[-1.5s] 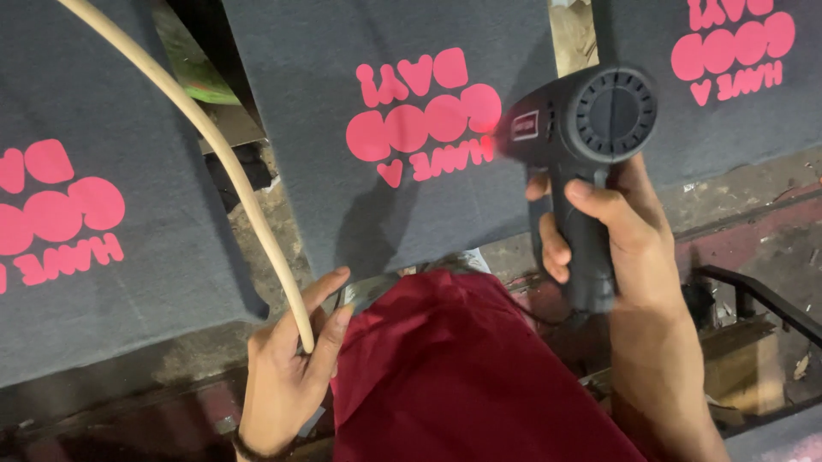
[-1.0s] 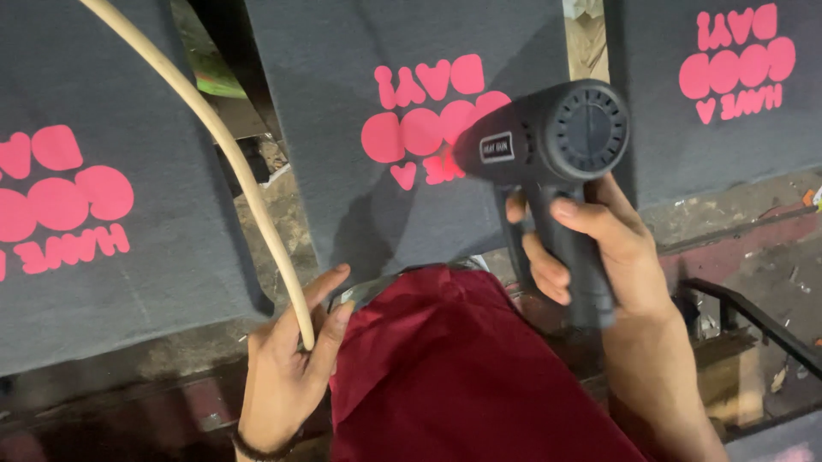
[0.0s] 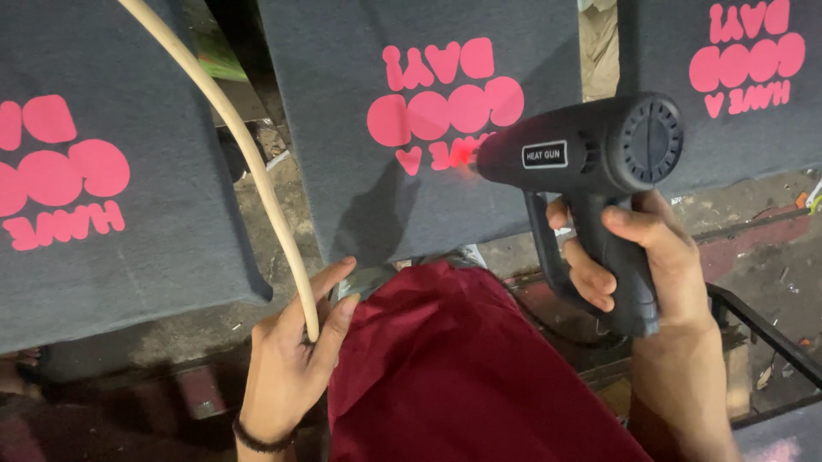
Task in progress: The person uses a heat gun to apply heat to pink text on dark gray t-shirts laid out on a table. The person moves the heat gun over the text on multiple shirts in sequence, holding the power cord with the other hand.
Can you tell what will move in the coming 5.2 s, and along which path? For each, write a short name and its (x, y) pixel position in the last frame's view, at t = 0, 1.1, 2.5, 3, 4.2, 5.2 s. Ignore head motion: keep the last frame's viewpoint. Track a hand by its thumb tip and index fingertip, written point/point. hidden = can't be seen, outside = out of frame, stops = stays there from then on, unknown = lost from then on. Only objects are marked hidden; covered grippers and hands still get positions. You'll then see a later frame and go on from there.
black heat gun: (597, 173) (510, 170) (487, 136) (464, 107) (501, 115) (559, 96)
cream extension cord with white socket: (249, 151) (248, 170) (248, 165) (254, 166) (261, 159) (165, 236)
left hand: (349, 309)/(351, 264) (352, 317)/(346, 270) (353, 302)/(346, 257) (359, 300)/(350, 255) (369, 284)/(358, 232) (333, 293)/(295, 254)
right hand: (603, 212)/(579, 184) (524, 216)/(491, 185) (499, 179)/(471, 154) (481, 153)/(456, 110) (514, 161)/(491, 134) (594, 120)/(566, 150)

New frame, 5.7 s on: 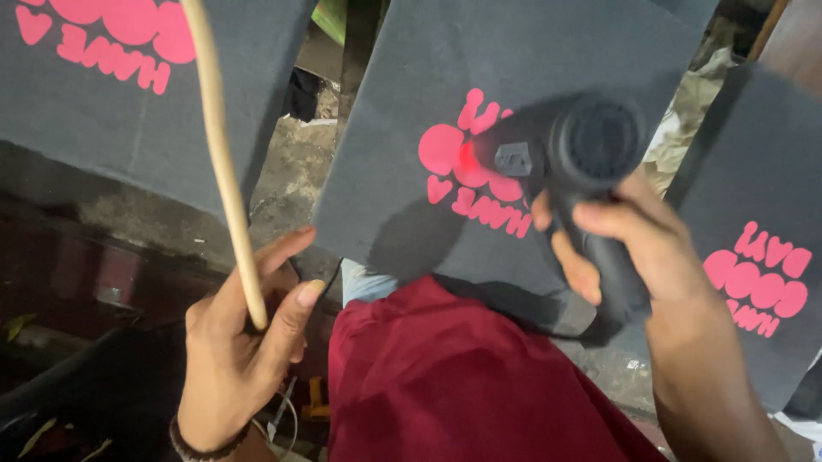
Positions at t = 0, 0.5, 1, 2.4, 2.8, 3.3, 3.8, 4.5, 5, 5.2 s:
black heat gun: (572, 173) (599, 165) (625, 207) (673, 211) (689, 233) (661, 251) (646, 229) (693, 164) (654, 183) (680, 137)
cream extension cord with white socket: (220, 154) (255, 153) (261, 147) (311, 161) (293, 155) (247, 156) (189, 164) (189, 143) (207, 129) (211, 125)
left hand: (312, 290)/(306, 234) (325, 297)/(325, 241) (330, 296)/(327, 229) (331, 305)/(356, 255) (303, 287)/(326, 241) (295, 274)/(306, 228) (281, 281)/(285, 249) (287, 272)/(292, 242) (299, 255)/(306, 230) (302, 253)/(308, 226)
right hand: (579, 212)/(559, 192) (595, 215)/(576, 189) (648, 237)/(605, 237) (670, 254)/(660, 219) (677, 278)/(648, 258) (661, 289)/(628, 265) (638, 275)/(621, 238) (684, 215)/(671, 169) (658, 218)/(627, 191) (677, 184)/(673, 139)

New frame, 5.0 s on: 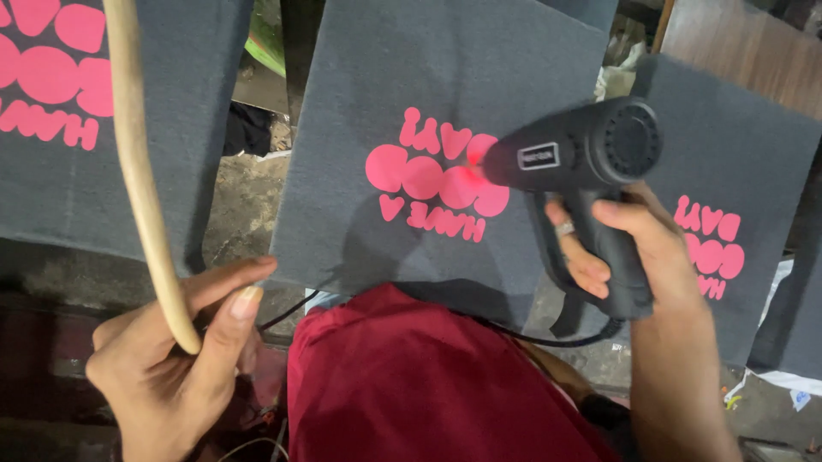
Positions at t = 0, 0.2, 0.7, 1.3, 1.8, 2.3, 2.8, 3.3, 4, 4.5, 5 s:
black heat gun: (588, 169) (604, 124) (588, 165) (576, 125) (540, 144) (527, 101) (507, 100) (522, 115) (517, 81) (530, 196) (214, 215)
cream extension cord with white socket: (136, 173) (140, 169) (149, 157) (136, 178) (150, 179) (158, 195) (172, 192) (181, 190) (198, 198) (69, 112) outside
left hand: (253, 286)/(258, 261) (255, 284)/(260, 256) (260, 278)/(269, 253) (244, 300)/(252, 274) (249, 296)/(257, 274) (250, 312)/(256, 280) (248, 323)/(257, 288) (255, 319)/(264, 285) (262, 337)/(274, 299) (129, 325)/(173, 286) outside
right hand: (596, 201)/(567, 180) (607, 168)/(599, 127) (597, 200)/(569, 173) (580, 174)/(575, 127) (560, 182)/(537, 151) (540, 147)/(526, 106) (522, 137)/(501, 101) (535, 154)/(516, 113) (531, 132)/(521, 105) (623, 349)/(514, 273) (280, 339)/(235, 244)

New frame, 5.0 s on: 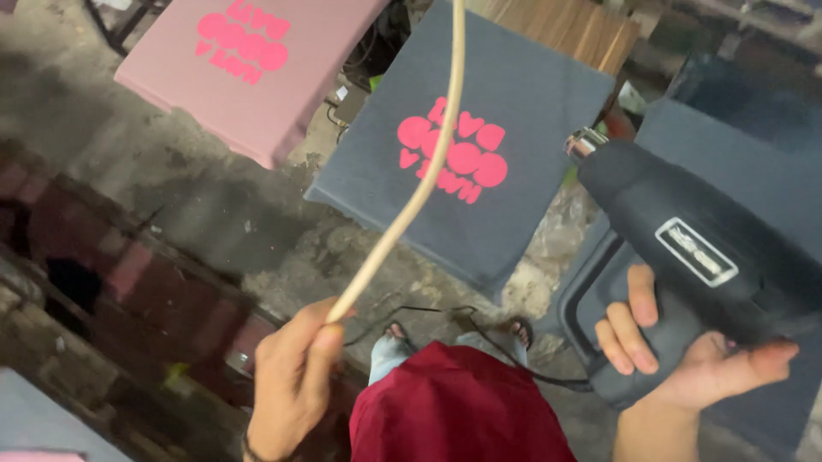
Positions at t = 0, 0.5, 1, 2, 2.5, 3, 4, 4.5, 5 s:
black heat gun: (687, 269) (614, 247) (460, 171) (460, 165) (509, 199) (504, 206) (476, 200) (453, 191) (448, 176)
cream extension cord with white socket: (434, 169) (195, 291) (206, 229) (179, 46) (242, 10) outside (249, 2) (251, 3) (251, 11)
left hand: (329, 331)/(349, 316) (110, 296)/(110, 313) (174, 236)/(136, 246) (175, 145)/(169, 184) (192, 118)/(176, 152) (214, 99)/(191, 125) (217, 104)/(193, 99) (217, 86)/(178, 107) (212, 79)/(177, 106)
right hand: (787, 357)/(659, 293) (646, 244)/(578, 258) (487, 161)/(435, 213) (485, 149)/(431, 212) (527, 191)/(475, 225) (520, 198)/(462, 239) (490, 192)/(435, 244) (469, 174)/(420, 236) (460, 158)/(414, 222)

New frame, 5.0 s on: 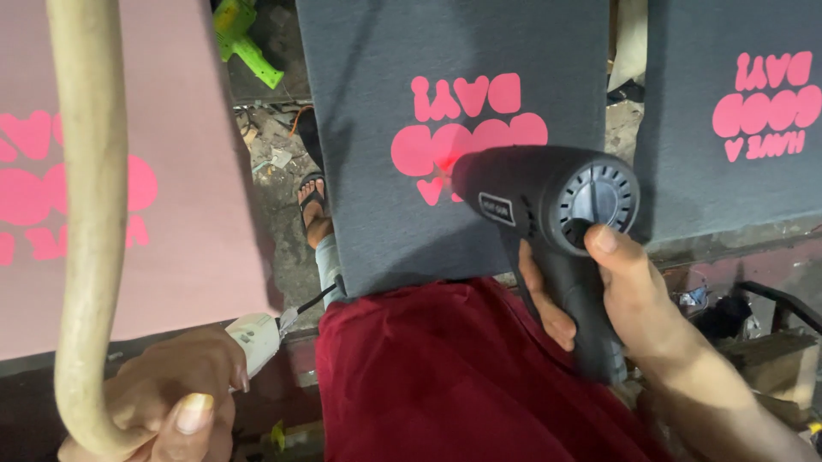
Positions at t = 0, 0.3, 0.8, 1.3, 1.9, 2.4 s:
black heat gun: (552, 231) (537, 224) (523, 226) (516, 183) (509, 131) (534, 158)
cream extension cord with white socket: (98, 218) (94, 231) (105, 235) (112, 233) (126, 241) (127, 231)
left hand: (199, 389)/(188, 448) (195, 399)/(180, 453) (191, 398)/(165, 450) (191, 401)/(163, 451) (177, 420)/outside (193, 406)/outside
right hand: (594, 230)/(530, 292) (577, 227)/(525, 288) (569, 210)/(518, 285) (550, 175)/(507, 256) (543, 122)/(503, 213) (568, 155)/(522, 234)

